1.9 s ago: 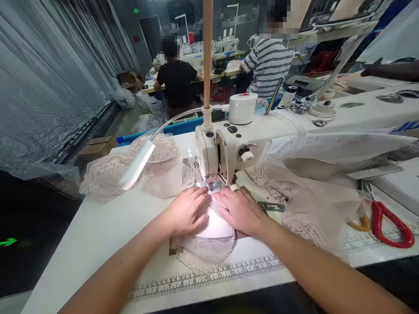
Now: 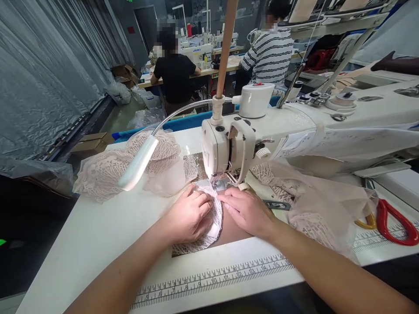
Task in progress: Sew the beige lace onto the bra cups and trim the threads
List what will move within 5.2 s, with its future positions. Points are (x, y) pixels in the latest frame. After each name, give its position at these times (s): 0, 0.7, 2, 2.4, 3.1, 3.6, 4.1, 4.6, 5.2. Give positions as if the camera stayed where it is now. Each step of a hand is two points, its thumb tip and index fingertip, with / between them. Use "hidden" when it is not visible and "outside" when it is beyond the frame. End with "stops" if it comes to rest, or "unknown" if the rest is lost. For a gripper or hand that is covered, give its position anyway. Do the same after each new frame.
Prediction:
beige bra cup with lace: (202, 222) (202, 217) (196, 201) (194, 196) (192, 195) (193, 196) (192, 194) (192, 195) (192, 191)
left hand: (210, 218)/(214, 209) (206, 209)/(215, 201) (204, 204)/(217, 194) (208, 204)/(214, 190) (193, 234)/(195, 232) (193, 244)/(201, 244) (208, 208)/(216, 198) (210, 209)/(216, 197) (211, 210)/(215, 190)
right hand: (229, 202)/(217, 200) (227, 200)/(216, 198) (225, 199)/(219, 200) (225, 198)/(217, 198) (226, 208)/(213, 209) (225, 210)/(213, 208) (229, 205)/(216, 203) (229, 207)/(217, 207) (229, 204)/(220, 203)

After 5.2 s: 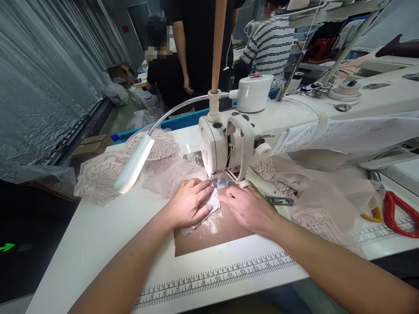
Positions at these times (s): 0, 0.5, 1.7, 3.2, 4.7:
beige bra cup with lace: (192, 190) (190, 188) (190, 187) (185, 177) (188, 195)
left hand: (213, 208)/(216, 188) (210, 212)/(217, 197) (209, 215)/(219, 208) (203, 194)/(213, 185) (217, 215)/(220, 199)
right hand: (231, 201)/(221, 201) (232, 204)/(219, 204) (231, 207)/(219, 209) (230, 196)/(218, 194) (226, 213)/(223, 212)

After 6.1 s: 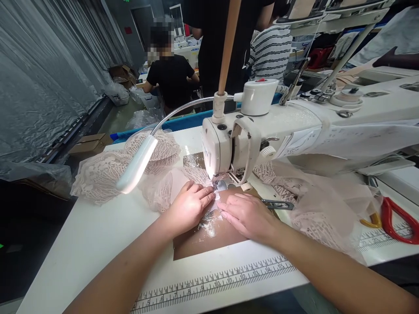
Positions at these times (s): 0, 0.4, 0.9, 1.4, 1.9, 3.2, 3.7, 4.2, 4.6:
beige bra cup with lace: (177, 188) (177, 183) (170, 185) (161, 187) (196, 212) (212, 250) (210, 261) stops
small dark metal thread snips: (278, 205) (278, 205) (278, 205) (259, 204) hidden (230, 205) (227, 203) (225, 210) (223, 213)
left hand: (207, 203)/(216, 195) (202, 195)/(212, 188) (203, 196)/(203, 181) (184, 195)/(188, 191) (195, 193)/(189, 179) (207, 217)/(204, 192) (219, 221)/(217, 219) (218, 220)/(219, 218) (219, 223)/(217, 222)
right hand: (225, 211)/(219, 208) (221, 208)/(215, 202) (222, 212)/(216, 203) (275, 214)/(270, 207) (261, 195)/(259, 196) (225, 212)/(227, 217) (226, 205)/(213, 204) (221, 219)/(214, 212) (220, 218)/(218, 218)

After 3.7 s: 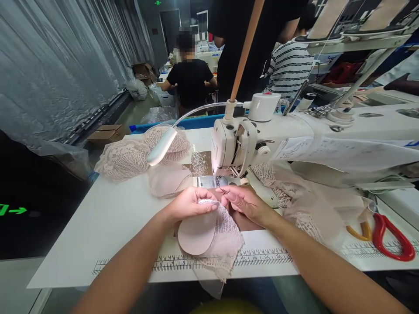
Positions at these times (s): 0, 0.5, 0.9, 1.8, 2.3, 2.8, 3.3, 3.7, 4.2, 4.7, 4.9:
beige bra cup with lace: (206, 237) (208, 236) (208, 238) (212, 243) (219, 243) (222, 251) (218, 247) (220, 253) (219, 249) (252, 253) (247, 257)
beige bra cup with lace: (169, 180) (169, 180) (169, 180) (169, 180) (169, 180) (169, 180) (169, 180) (169, 180) (174, 180) (189, 220) (194, 230)
small dark metal thread snips: (227, 194) (224, 201) (222, 203) (225, 203) (223, 202) (227, 206) (223, 201) (222, 208) (225, 213) (229, 217) (230, 196)
left hand: (218, 207)/(216, 207) (217, 205)/(218, 206) (217, 208)/(216, 210) (210, 215)/(214, 207) (207, 204)/(211, 190) (217, 212)/(214, 214) (217, 207)/(219, 209) (220, 215)/(215, 225) (194, 187)/(194, 183) (197, 190)/(192, 195) (204, 195)/(200, 201)
right hand: (226, 194)/(215, 194) (220, 206)/(215, 200) (219, 205)/(217, 205) (219, 209)/(218, 206) (215, 207)/(222, 210) (219, 212)/(222, 212) (222, 205)/(216, 200) (218, 212)/(213, 212) (219, 217)/(210, 203) (220, 220)/(229, 225) (216, 203)/(221, 203)

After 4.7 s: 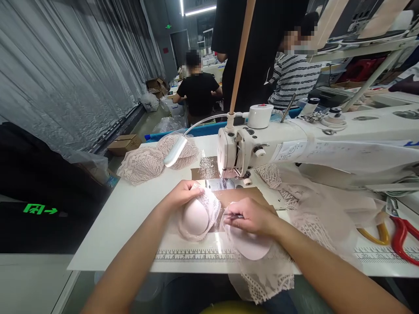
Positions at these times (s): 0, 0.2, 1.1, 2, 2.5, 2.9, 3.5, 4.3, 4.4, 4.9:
beige bra cup with lace: (198, 215) (202, 220) (200, 226) (200, 223) (202, 224) (202, 228) (202, 220) (214, 211) (214, 209) (212, 195)
small dark metal thread snips: (236, 216) (235, 196) (229, 198) (224, 201) (224, 203) (222, 203) (230, 202) (241, 199) (238, 203) (234, 202)
left hand: (205, 190)/(201, 196) (211, 194)/(208, 201) (214, 209)/(210, 206) (217, 204)/(219, 208) (219, 207)/(205, 211) (221, 210)/(208, 214) (208, 196)/(210, 198) (210, 195)/(215, 189) (210, 192)/(215, 186) (214, 206)/(226, 195)
right hand: (226, 218)/(235, 223) (222, 202)/(227, 203) (218, 203)/(222, 204) (221, 205)/(217, 201) (220, 204)/(219, 204) (217, 206)/(219, 206) (222, 208)/(222, 206) (238, 201)/(239, 206) (239, 203)/(232, 204) (238, 203)/(232, 204)

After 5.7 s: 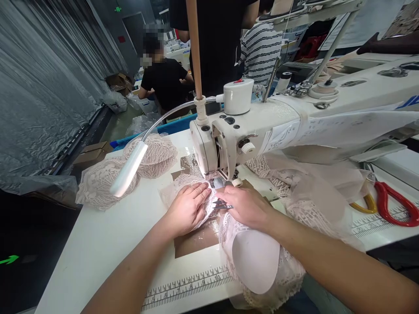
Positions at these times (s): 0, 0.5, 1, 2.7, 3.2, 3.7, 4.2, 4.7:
beige bra cup with lace: (258, 262) (258, 262) (258, 262) (224, 225) (202, 243) (156, 236) (140, 161) (148, 156)
beige bra cup with lace: (194, 201) (193, 199) (190, 195) (170, 204) (143, 231) (96, 277) (90, 189) (96, 187)
small dark metal thread snips: (227, 206) (223, 206) (223, 207) (240, 196) (199, 215) (154, 200) (232, 200) (316, 199)
left hand: (204, 208)/(212, 191) (203, 204)/(213, 189) (205, 203)/(213, 190) (174, 205)/(180, 197) unknown
right hand: (226, 205)/(219, 201) (228, 205)/(220, 202) (228, 206)/(218, 202) (239, 208)/(239, 204) (203, 223)/(202, 227) (154, 213)/(148, 218) (153, 177)/(140, 174) (304, 202)/(305, 187)

